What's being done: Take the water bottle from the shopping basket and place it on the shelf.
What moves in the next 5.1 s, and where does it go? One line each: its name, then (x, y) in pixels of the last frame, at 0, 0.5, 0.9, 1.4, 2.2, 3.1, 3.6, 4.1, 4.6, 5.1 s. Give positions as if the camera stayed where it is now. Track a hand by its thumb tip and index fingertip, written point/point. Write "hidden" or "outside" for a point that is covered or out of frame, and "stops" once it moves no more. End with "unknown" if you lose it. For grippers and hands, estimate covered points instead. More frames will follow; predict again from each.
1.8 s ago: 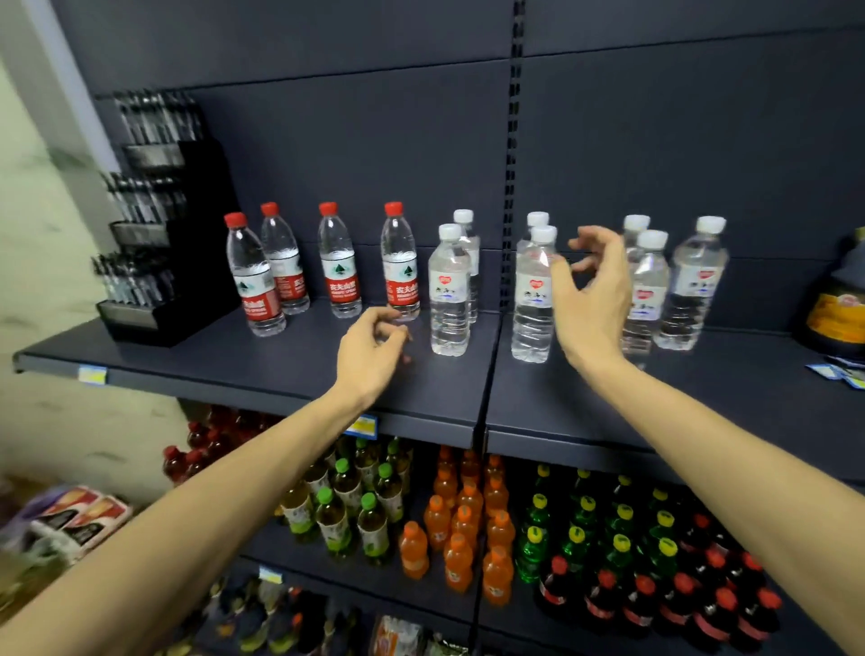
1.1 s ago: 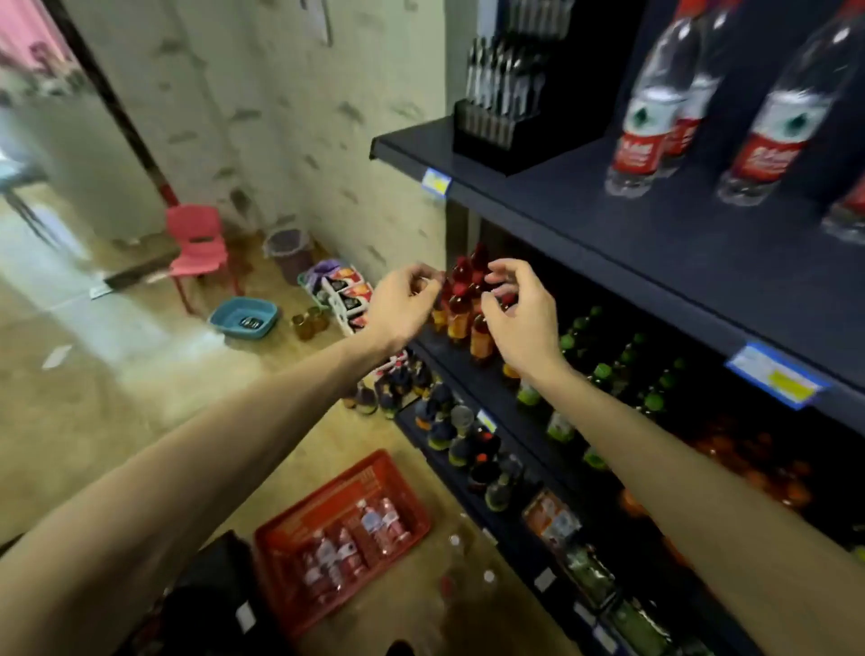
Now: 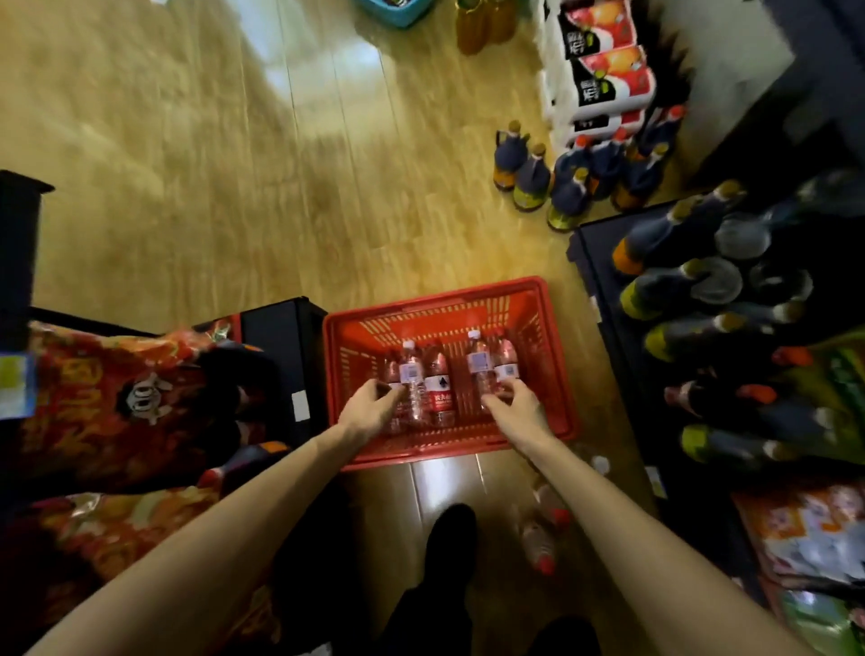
red-capped water bottle with red label: (441, 387) (441, 387) (441, 387) (443, 381) (453, 386) outside hidden hidden hidden hidden
left hand: (406, 382)/(395, 392) (415, 386)/(408, 387) (417, 386)/(402, 376) (432, 384)/(414, 386) (426, 396)/(412, 393) unknown
right hand: (481, 398)/(493, 385) (454, 385)/(467, 380) (430, 398)/(445, 393) (432, 400)/(448, 394) (441, 412)/(455, 404) outside unknown

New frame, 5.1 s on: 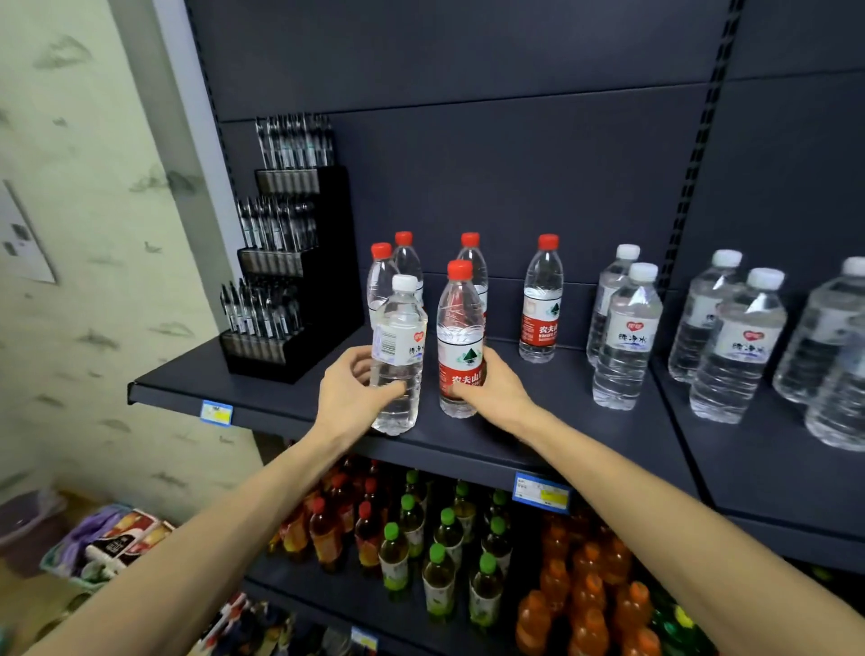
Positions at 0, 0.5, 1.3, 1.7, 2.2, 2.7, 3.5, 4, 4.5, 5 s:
white-capped clear water bottle: (397, 356) (382, 356) (393, 354) (425, 364) (611, 376) (861, 415) outside outside outside outside
red-capped water bottle with red label: (459, 339) (464, 319) stops
left hand: (402, 388)/(382, 355) (397, 393)/(366, 357) (399, 393)/(374, 359) (381, 385)/(378, 367) (484, 378)/(492, 364) (679, 391)/(698, 379) (751, 401)/(778, 391) (686, 396)/(708, 386) (674, 397)/(695, 384) (551, 410)/(556, 386)
right hand: (446, 389)/(461, 359) (442, 361)/(476, 349) (386, 374)/(411, 344) (414, 377)/(444, 349) (593, 385)/(630, 359) (850, 418)/outside outside outside outside (639, 385)/(665, 336)

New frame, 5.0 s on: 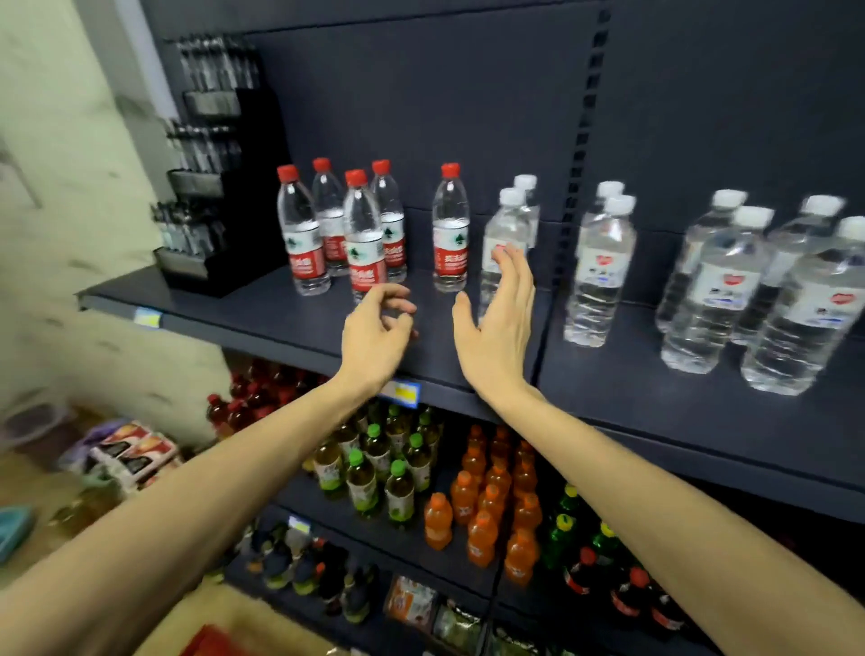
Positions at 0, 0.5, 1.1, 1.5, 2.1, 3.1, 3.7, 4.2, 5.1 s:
red-capped water bottle with red label: hidden outside outside outside outside outside outside outside (22, 512)
white-capped clear water bottle: hidden outside outside outside outside outside outside (174, 651) (126, 474)
left hand: (400, 318)/(406, 296) (132, 404)/(135, 382) (25, 647)/(25, 643) outside outside outside outside outside (58, 513)/(26, 502)
right hand: (464, 294)/(496, 252) (194, 383)/(214, 342) (120, 603)/(138, 568) outside outside outside outside outside (108, 512)/(128, 474)

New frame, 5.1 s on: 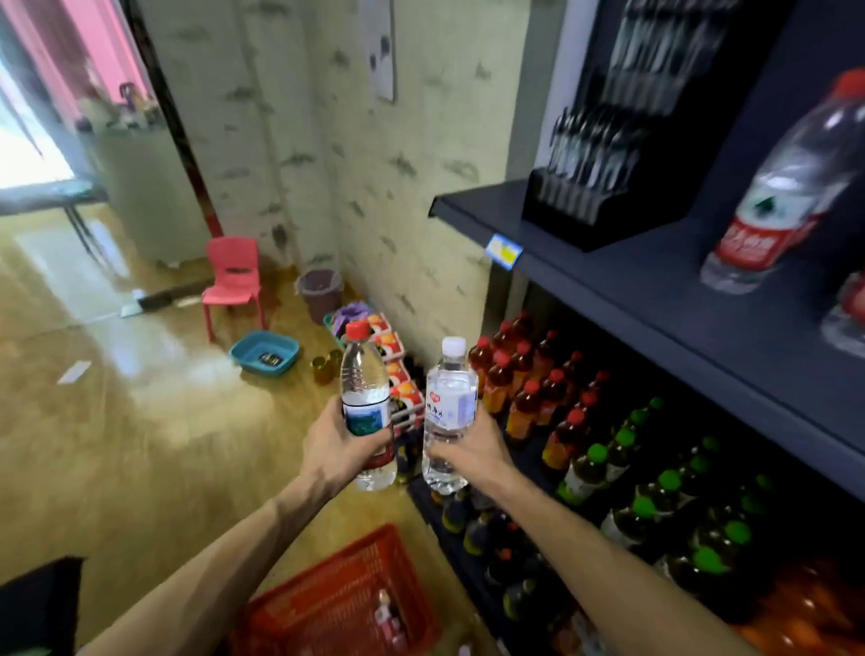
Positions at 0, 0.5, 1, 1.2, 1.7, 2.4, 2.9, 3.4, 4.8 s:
red-capped water bottle with red label: (366, 406) (521, 268) (786, 255) outside outside outside outside outside outside
white-capped clear water bottle: (449, 414) (657, 281) outside outside outside outside outside stops
left hand: (398, 431)/(369, 397) (555, 311)/(523, 271) (842, 321)/(796, 255) outside outside outside outside outside/(806, 263) (673, 292)/(679, 273)
right hand: (430, 449)/(446, 412) (608, 326)/(641, 277) outside outside outside outside outside outside outside

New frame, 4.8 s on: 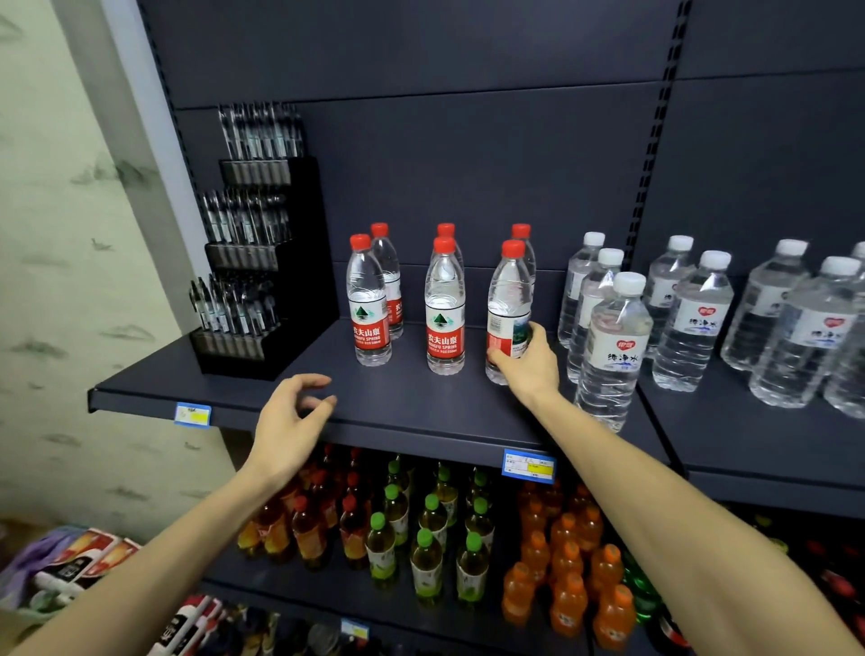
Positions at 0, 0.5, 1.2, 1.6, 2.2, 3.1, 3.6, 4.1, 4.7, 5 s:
left hand: (329, 399)/(327, 384) (312, 418)/(314, 401) (308, 422)/(298, 403) (246, 441)/(234, 428) (229, 524)/(216, 520) outside outside outside outside outside
right hand: (490, 349)/(523, 329) (495, 341)/(526, 327) (446, 352)/(493, 319) (306, 414)/(345, 376) (242, 534)/(250, 491) outside outside outside outside outside

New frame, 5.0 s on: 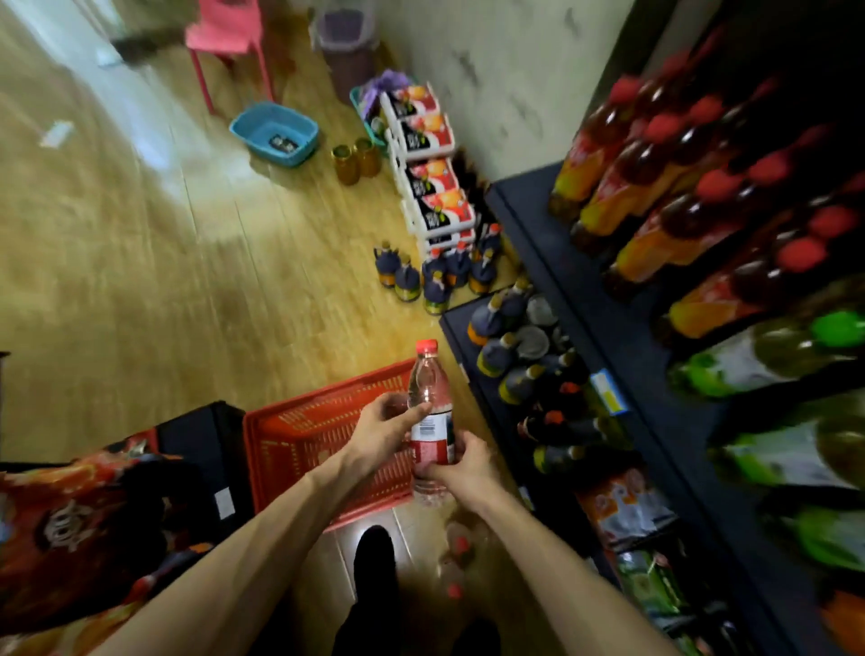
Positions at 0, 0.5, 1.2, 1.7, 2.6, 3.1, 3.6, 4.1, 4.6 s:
red-capped water bottle with red label: (430, 422) (559, 242) hidden hidden hidden hidden hidden hidden hidden
left hand: (427, 408)/(417, 407) (587, 175)/(554, 199) unknown
right hand: (417, 477)/(435, 446) (498, 376)/(538, 308) unknown

